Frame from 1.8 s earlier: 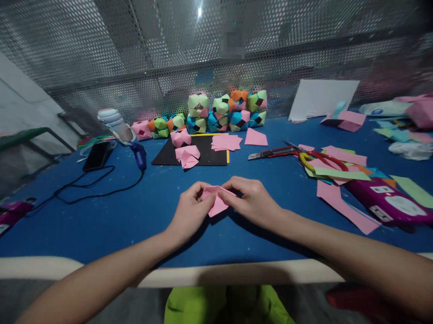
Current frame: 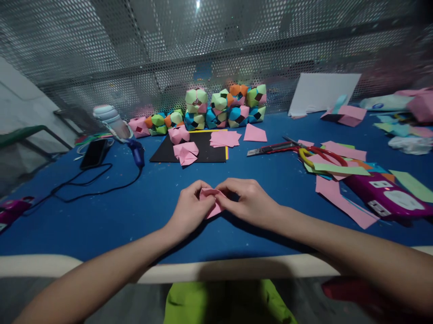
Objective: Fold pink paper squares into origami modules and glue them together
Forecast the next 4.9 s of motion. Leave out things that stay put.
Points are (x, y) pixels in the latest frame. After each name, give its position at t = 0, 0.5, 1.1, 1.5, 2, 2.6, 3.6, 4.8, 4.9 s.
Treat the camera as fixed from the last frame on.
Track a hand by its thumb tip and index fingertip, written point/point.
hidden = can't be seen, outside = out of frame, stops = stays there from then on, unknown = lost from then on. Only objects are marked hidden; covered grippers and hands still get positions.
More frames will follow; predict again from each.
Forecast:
pink origami module: (214, 202) (215, 201) (219, 197) (218, 191) (216, 192) (215, 196) (218, 200) stops
left hand: (212, 197)/(214, 198) (209, 198)/(213, 196) (213, 188)/(219, 189) (214, 184)/(217, 188) (213, 184)/(218, 189) (215, 184)/(219, 185) (216, 186)/(222, 189) (217, 187)/(218, 196) (217, 188)/(219, 196)
right hand: (219, 194)/(216, 198) (220, 191)/(223, 200) (223, 185)/(220, 189) (224, 182)/(222, 191) (221, 184)/(222, 197) (218, 185)/(215, 193) stops

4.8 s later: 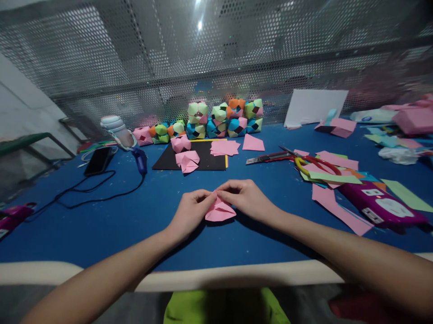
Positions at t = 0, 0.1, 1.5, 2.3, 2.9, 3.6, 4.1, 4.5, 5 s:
right hand: (220, 193)/(215, 196) (220, 193)/(217, 197) (219, 197)/(221, 203) (220, 198)/(223, 204) (220, 202)/(223, 209) (219, 202)/(220, 208) (219, 202)/(224, 209) (219, 198)/(222, 205) (221, 192)/(219, 198)

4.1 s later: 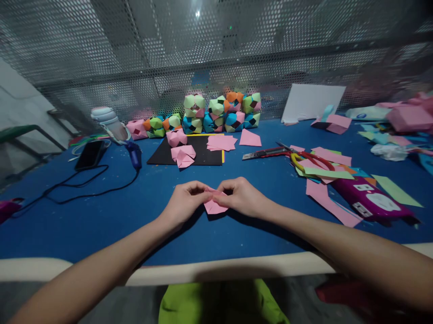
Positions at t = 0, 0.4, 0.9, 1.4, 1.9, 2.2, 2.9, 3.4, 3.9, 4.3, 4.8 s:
pink origami module: (214, 203) (215, 198) (213, 198) (212, 200) (213, 206) (213, 207) (213, 209) (214, 202) (211, 194) (211, 197) (212, 199)
left hand: (214, 194)/(213, 194) (213, 187)/(217, 190) (212, 184)/(216, 189) (210, 186)/(212, 190) (212, 189)/(214, 194) (212, 189)/(214, 195) (212, 193)/(217, 194) (215, 192)/(214, 200) (211, 187)/(209, 195) (213, 191)/(210, 196) (214, 190)/(214, 196)
right hand: (214, 197)/(219, 204) (214, 193)/(217, 200) (216, 187)/(214, 193) (213, 189)/(212, 195) (213, 190)/(214, 196) (212, 190)/(216, 196) (214, 191)/(214, 197) (218, 186)/(216, 192) (214, 191)/(218, 199) (214, 191)/(218, 200) (212, 188)/(214, 195)

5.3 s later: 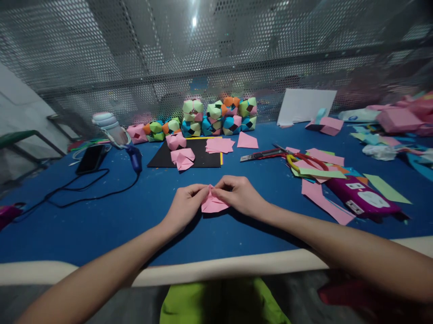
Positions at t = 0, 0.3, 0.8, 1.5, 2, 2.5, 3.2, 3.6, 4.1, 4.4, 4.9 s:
pink origami module: (213, 202) (214, 204) (215, 204) (212, 204) (220, 206) (225, 201) (219, 197) (218, 193) (219, 195) (219, 196) (215, 190)
left hand: (211, 188)/(216, 192) (212, 190)/(215, 194) (213, 191)/(215, 192) (209, 190)/(211, 194) (215, 193)/(217, 198) (219, 192)/(221, 194) (213, 187)/(212, 192) (210, 185)/(209, 189) (213, 189)/(208, 193) stops
right hand: (214, 190)/(215, 195) (213, 191)/(216, 197) (213, 194)/(217, 199) (211, 198)/(212, 199) (219, 197)/(218, 201) (226, 196)/(220, 196) (222, 187)/(218, 193) (224, 180)/(221, 187) (223, 184)/(220, 190) (223, 186)/(220, 191) (221, 183)/(217, 185)

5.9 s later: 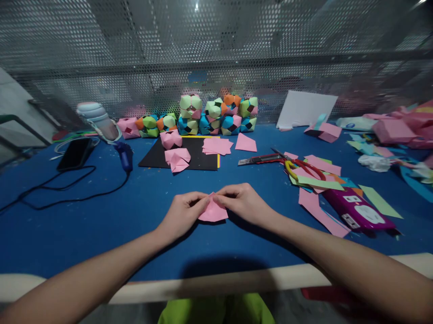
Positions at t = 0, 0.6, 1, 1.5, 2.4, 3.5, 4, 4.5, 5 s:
pink origami module: (213, 210) (214, 213) (214, 203) (213, 197) (217, 197) (227, 175) (216, 190) (210, 200) (202, 195)
pink origami module: (179, 162) (179, 162) (179, 162) (176, 164) (205, 195) (201, 196) (204, 196) (206, 195) (201, 191)
left hand: (211, 198)/(216, 202) (211, 201)/(213, 208) (199, 186)/(200, 186) (172, 166)/(173, 168) (204, 193)/(208, 187) (201, 193)/(206, 191) (201, 191)/(202, 190) (200, 192)/(194, 190) (201, 192)/(206, 183)
right hand: (216, 196)/(215, 206) (215, 198)/(210, 204) (216, 192)/(214, 196) (215, 188)/(214, 191) (219, 188)/(216, 189) (233, 168)/(232, 170) (222, 181)/(219, 184) (214, 188)/(212, 191) (215, 185)/(217, 193)

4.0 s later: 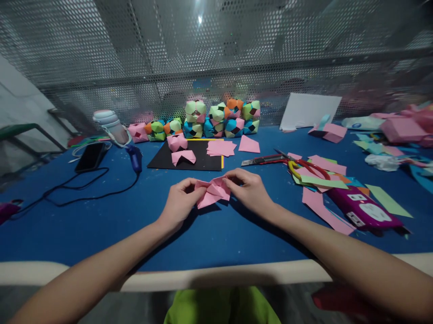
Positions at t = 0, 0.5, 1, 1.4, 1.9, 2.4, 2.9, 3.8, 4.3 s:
pink origami module: (221, 187) (214, 197) (207, 193) (211, 197) (214, 200) (212, 198) (215, 203) (204, 192) (210, 197)
left hand: (206, 189)/(207, 188) (205, 189)/(199, 187) (206, 189)/(211, 182) (211, 190)/(213, 183) (209, 194)/(210, 192) (210, 192)/(209, 192) (210, 196)/(210, 196) (201, 191)/(196, 190) (208, 192)/(207, 189)
right hand: (226, 179)/(223, 182) (218, 185)/(216, 189) (219, 183)/(221, 190) (219, 188)/(223, 194) (219, 190)/(223, 193) (218, 189)/(216, 187) (217, 193)/(216, 198) (217, 186)/(214, 192) (216, 191)/(218, 201)

